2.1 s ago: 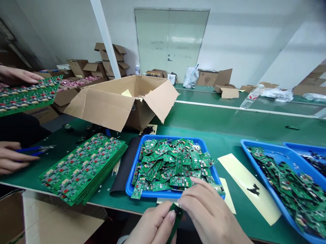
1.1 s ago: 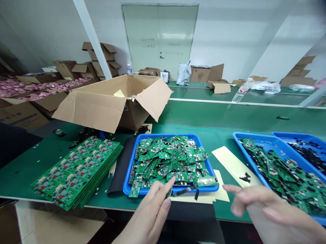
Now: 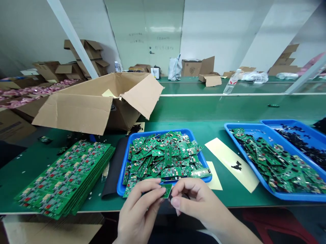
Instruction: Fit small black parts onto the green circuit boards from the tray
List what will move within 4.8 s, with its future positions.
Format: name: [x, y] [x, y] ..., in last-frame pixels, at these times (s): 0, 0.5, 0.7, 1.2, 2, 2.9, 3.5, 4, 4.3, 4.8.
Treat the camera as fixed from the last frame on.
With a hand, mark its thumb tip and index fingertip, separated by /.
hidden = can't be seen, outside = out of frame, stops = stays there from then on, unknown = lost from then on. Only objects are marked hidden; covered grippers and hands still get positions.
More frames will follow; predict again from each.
small green circuit board: [167, 191] [167, 193] [167, 191] [167, 190] [167, 193] [166, 206] [178, 225] [166, 196] [173, 192] [176, 189]
thin black adhesive strip: hidden hidden hidden hidden hidden hidden [179, 203] [174, 190] hidden hidden
left hand: [157, 196]/[165, 194] [165, 200]/[164, 194] [162, 198]/[163, 185] [160, 204]/[168, 196] [164, 198]/[168, 179] [170, 193]/[176, 181] [190, 210]/[190, 212] [171, 194]/[176, 179] [172, 195]/[177, 177] [172, 196]/[178, 174]
right hand: [170, 200]/[172, 200] [173, 200]/[172, 207] [173, 202]/[171, 208] [175, 196]/[171, 209] [175, 192]/[170, 177] [184, 185]/[176, 193] [181, 186]/[172, 176] [191, 195]/[183, 190] [177, 208]/[176, 192] [189, 206]/[180, 207]

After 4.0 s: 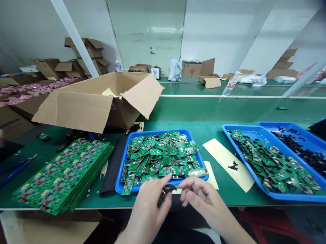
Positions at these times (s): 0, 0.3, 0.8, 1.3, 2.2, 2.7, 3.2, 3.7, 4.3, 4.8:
small green circuit board: [164, 194] [170, 190] [173, 186] [173, 195] [172, 195] [175, 192] [180, 204] [185, 214] hidden hidden
thin black adhesive strip: [171, 188] hidden hidden hidden hidden hidden hidden [200, 202] [289, 176] [293, 160]
left hand: [168, 192]/[173, 178] [169, 193]/[174, 175] [169, 194]/[175, 172] [166, 194]/[172, 185] [170, 202]/[173, 189] [172, 198]/[181, 185] [178, 196]/[183, 186] [177, 199]/[180, 194] unknown
right hand: [187, 193]/[179, 188] [173, 205]/[173, 190] [185, 203]/[177, 203] [208, 200]/[199, 173] [176, 202]/[174, 204] [181, 190]/[176, 199] [187, 187]/[183, 197] [192, 207]/[196, 199] [276, 169]/[287, 171] [288, 156]/[291, 156]

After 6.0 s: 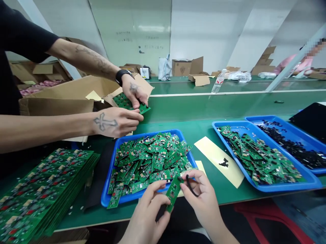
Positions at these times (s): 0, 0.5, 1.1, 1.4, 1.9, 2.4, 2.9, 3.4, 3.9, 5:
small green circuit board: [174, 192] [163, 202] [160, 193] [161, 194] [165, 202] [171, 209] [176, 212] [177, 217] [178, 217] [173, 213]
thin black adhesive strip: [190, 186] [194, 198] hidden hidden hidden hidden hidden hidden hidden hidden
left hand: [162, 206]/[168, 208] [169, 201]/[166, 180] [171, 203]/[173, 205] [171, 203]/[173, 207] [175, 211]/[175, 218] [172, 201]/[176, 185] [177, 203]/[178, 188] [175, 204]/[177, 187] [178, 202]/[178, 188] [175, 197]/[180, 192]
right hand: [182, 183]/[186, 178] [186, 192]/[182, 192] [178, 210]/[171, 206] [179, 215]/[172, 207] [199, 191]/[193, 190] [198, 188]/[191, 189] [187, 203]/[182, 206] [186, 200]/[183, 204] [187, 199]/[183, 206] [186, 200]/[181, 203]

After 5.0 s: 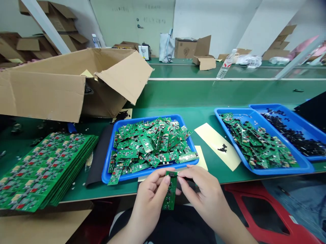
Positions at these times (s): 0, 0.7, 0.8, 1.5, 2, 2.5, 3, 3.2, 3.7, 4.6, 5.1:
small green circuit board: [170, 190] [170, 192] [170, 192] [175, 181] [171, 182] [173, 187] [172, 186] [171, 184] [170, 178] [167, 178] [171, 180]
left hand: [173, 176]/[177, 172] [175, 178]/[177, 187] [176, 179]/[179, 191] [174, 188]/[185, 177] [173, 187]/[175, 172] [170, 190]/[173, 179] [171, 194]/[173, 179] [170, 194]/[169, 175] [168, 183]/[177, 169] [163, 180]/[174, 171] [170, 179]/[179, 184]
right hand: [183, 179]/[178, 182] [184, 176]/[179, 183] [184, 177]/[178, 182] [191, 185]/[188, 165] [189, 194]/[182, 195] [201, 195]/[181, 178] [177, 191]/[176, 192] [176, 186]/[174, 192] [179, 183]/[171, 185] [177, 178]/[172, 181] [182, 175]/[175, 179]

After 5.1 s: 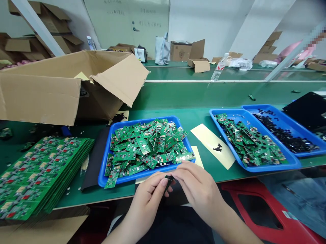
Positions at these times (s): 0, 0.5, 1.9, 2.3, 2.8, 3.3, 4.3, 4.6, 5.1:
small green circuit board: [169, 181] [170, 182] [173, 191] [169, 186] [171, 178] [172, 187] [172, 191] [173, 188] [172, 184]
left hand: [167, 180]/[176, 185] [175, 190]/[178, 174] [170, 192]/[171, 181] [172, 193]/[174, 176] [169, 186]/[175, 167] [173, 189]/[173, 170] [169, 195]/[172, 184] [175, 201]/[173, 177] [169, 191]/[180, 174]
right hand: [179, 175]/[172, 179] [190, 170]/[186, 170] [173, 193]/[180, 199] [174, 187]/[179, 199] [177, 181]/[176, 191] [179, 186]/[181, 198] [181, 198]/[183, 205] [182, 194]/[188, 201] [179, 191]/[180, 200]

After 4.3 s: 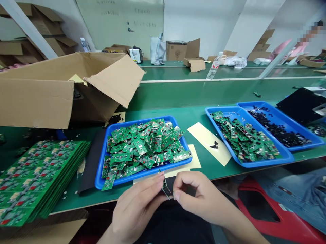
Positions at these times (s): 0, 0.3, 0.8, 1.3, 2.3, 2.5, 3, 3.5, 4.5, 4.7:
small green circuit board: [167, 190] [168, 187] [167, 183] [172, 187] [180, 193] [183, 191] [240, 143] hidden hidden hidden
left hand: [163, 194]/[166, 183] [170, 199]/[167, 176] [165, 190]/[174, 173] [166, 189]/[177, 174] [172, 185]/[178, 182] [176, 183]/[181, 181] [179, 180]/[179, 164] [181, 180]/[188, 174] [206, 161]/[204, 166] [214, 160]/[210, 165]
right hand: [176, 197]/[178, 203] [177, 193]/[183, 199] [174, 190]/[175, 198] [175, 182]/[173, 192] [181, 203]/[180, 175] [185, 199]/[186, 177] [239, 150]/[248, 144] [241, 145]/[241, 136] [207, 176]/[204, 160] [212, 174]/[208, 160]

